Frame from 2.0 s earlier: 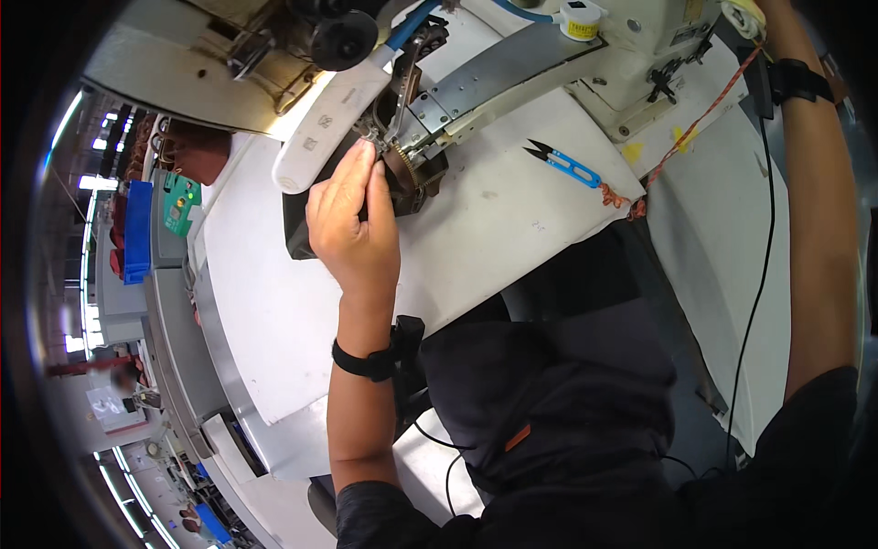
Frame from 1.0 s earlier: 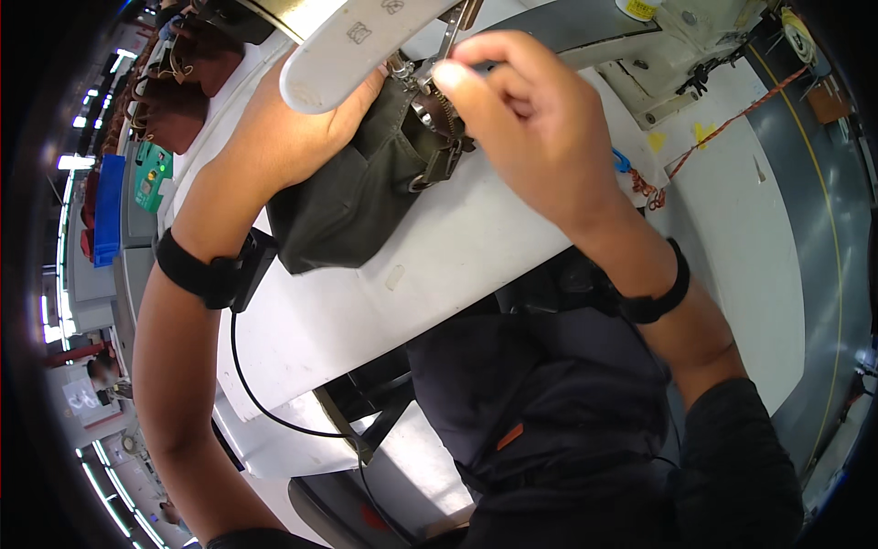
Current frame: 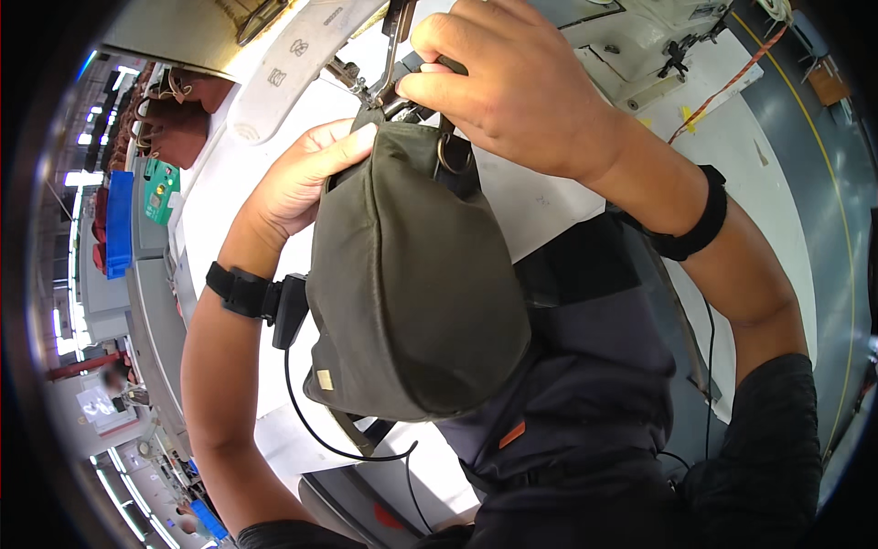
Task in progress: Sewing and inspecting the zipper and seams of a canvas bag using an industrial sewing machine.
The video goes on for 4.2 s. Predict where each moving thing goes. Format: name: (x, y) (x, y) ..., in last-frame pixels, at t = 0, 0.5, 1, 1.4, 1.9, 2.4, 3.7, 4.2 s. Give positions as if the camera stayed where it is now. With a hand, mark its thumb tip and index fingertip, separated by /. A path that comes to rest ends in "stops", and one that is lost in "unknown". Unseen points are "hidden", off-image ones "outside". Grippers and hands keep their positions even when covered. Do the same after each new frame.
olive green canvas bag: (412, 268) (415, 269) (417, 272) (411, 286) (412, 278) (413, 266) (416, 244) (420, 247)
left hand: (366, 126)/(397, 140) (374, 135)/(397, 145) (367, 142)/(393, 152) (349, 159)/(373, 155) (356, 146)/(374, 136) (388, 141)/(405, 136) (392, 129)/(369, 139) (397, 126)/(370, 120)
right hand: (439, 103)/(444, 92) (400, 70)/(422, 48) (467, 167)/(444, 160) (412, 178)/(405, 141) (415, 164)/(378, 157) (440, 150)/(397, 139) (417, 99)/(425, 77) (408, 88)/(433, 78)

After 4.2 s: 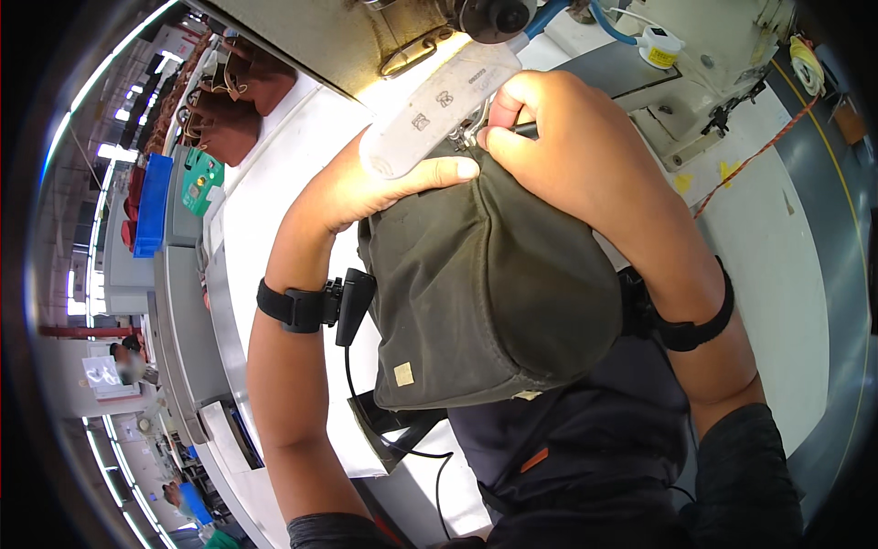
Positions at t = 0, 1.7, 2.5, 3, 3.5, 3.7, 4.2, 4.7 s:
olive green canvas bag: (487, 281) (470, 275) (456, 275) (439, 370) (425, 360) (427, 363) (428, 367) (426, 372)
blue thread snips: (620, 191) (620, 191) (620, 191) (620, 191) (620, 191) (621, 194) (510, 217) (466, 220)
left hand: (478, 168)/(447, 155) (459, 170)/(453, 132) (454, 164)/(450, 143) (438, 270)/(438, 289) (404, 285)/(416, 262) (391, 276)/(411, 260) (388, 275)/(411, 262) (385, 281)/(408, 265)

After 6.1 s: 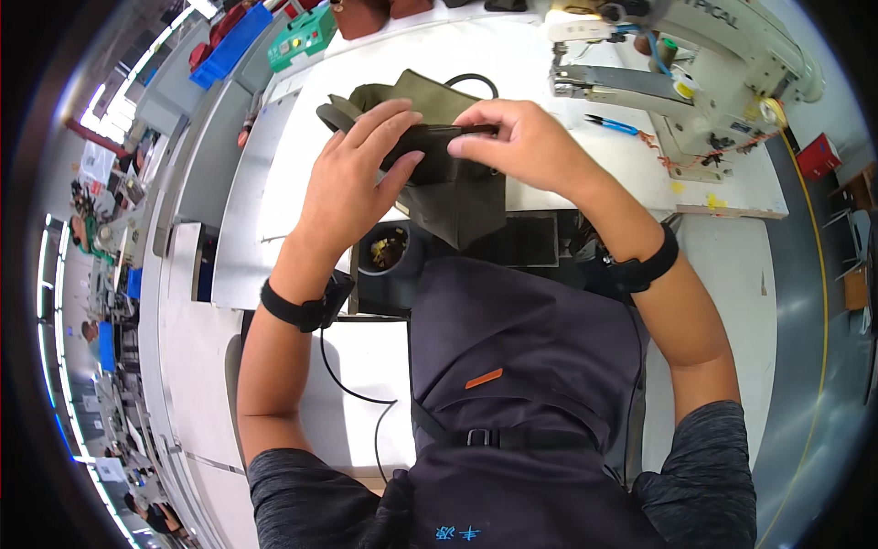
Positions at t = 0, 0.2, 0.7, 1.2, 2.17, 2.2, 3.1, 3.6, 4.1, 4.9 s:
olive green canvas bag: (432, 158) (419, 156) (408, 144) (379, 125) (392, 170) (393, 171) (397, 168) (392, 167) stops
left hand: (412, 155)/(415, 121) (358, 144)/(346, 103) (350, 128)/(356, 111) (364, 202)/(342, 156) (362, 223)/(382, 220) (362, 222)/(384, 218) (357, 211)/(387, 190) (370, 207)/(398, 191) (406, 208)/(426, 195) (403, 208)/(424, 206)
right hand: (460, 146)/(461, 133) (456, 138)/(461, 131) (472, 102)/(478, 94) (490, 133)/(477, 119) (480, 195)/(482, 171) (481, 196)/(483, 172) (479, 201)/(482, 170) (473, 214)/(475, 173) (473, 223)/(474, 181) (471, 193)/(465, 207)

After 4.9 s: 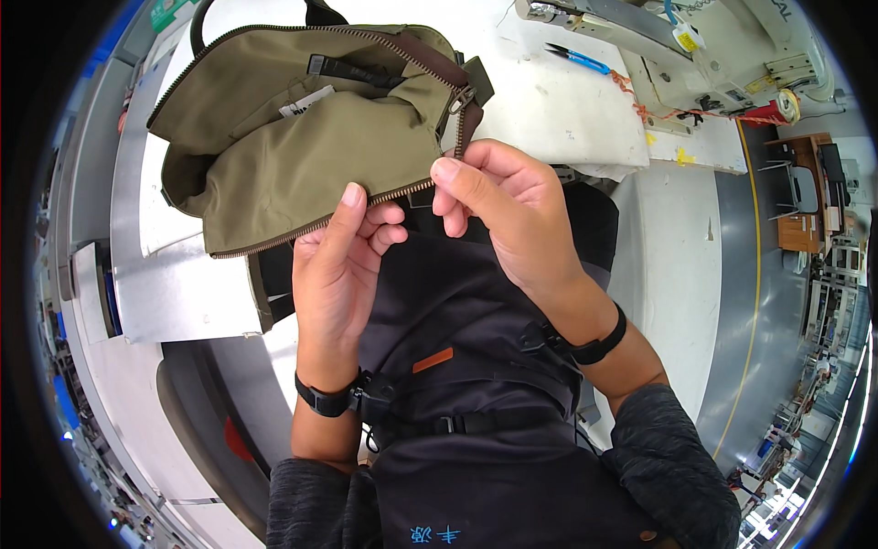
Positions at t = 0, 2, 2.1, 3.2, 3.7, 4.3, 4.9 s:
left hand: (342, 191)/(372, 183) (383, 191)/(397, 208) (383, 192)/(397, 208) (417, 207)/(429, 214) (427, 204)/(446, 208) (300, 258)/(282, 244) (310, 248)/(303, 235)
right hand: (448, 164)/(436, 183) (461, 183)/(446, 204) (461, 183)/(445, 202) (459, 191)/(458, 204) (465, 184)/(466, 195) (467, 195)/(459, 202) (559, 237)/(552, 235)

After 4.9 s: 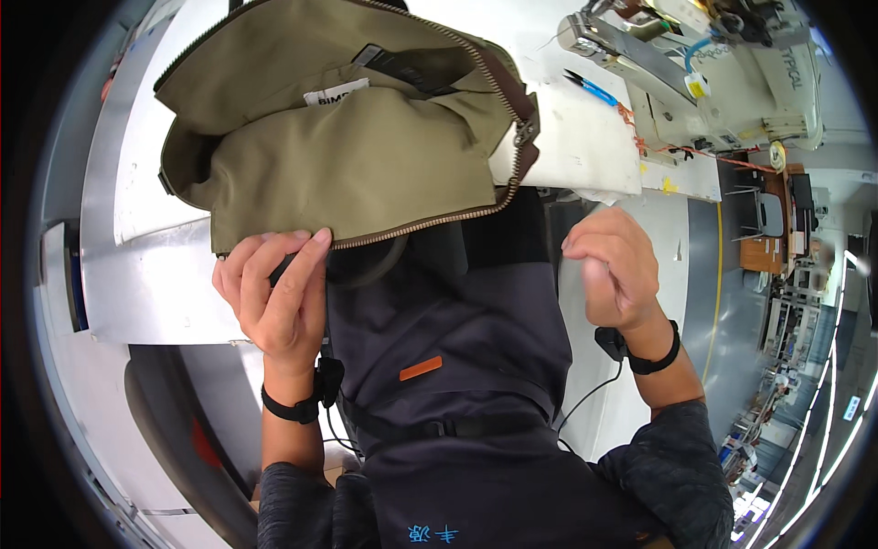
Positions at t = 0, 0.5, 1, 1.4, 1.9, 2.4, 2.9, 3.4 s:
olive green canvas bag: (346, 135) (337, 139) (341, 94) (357, 105) (350, 101) (378, 111) (362, 102) (330, 109)
left hand: (323, 248)/(323, 235) (319, 251)/(317, 239) (191, 123)/(183, 114) (199, 58)/(213, 61) (183, 52)/(208, 55) (336, 23)/(314, 19) (218, 65)/(231, 36) (201, 78)/(223, 53)
right hand: (580, 257)/(576, 255) (511, 197)/(480, 155) (491, 78)/(476, 72) (504, 61)/(485, 73) (526, 56)/(502, 63) (525, 48)/(501, 69) (527, 51)/(499, 54) (461, 98)/(447, 70)

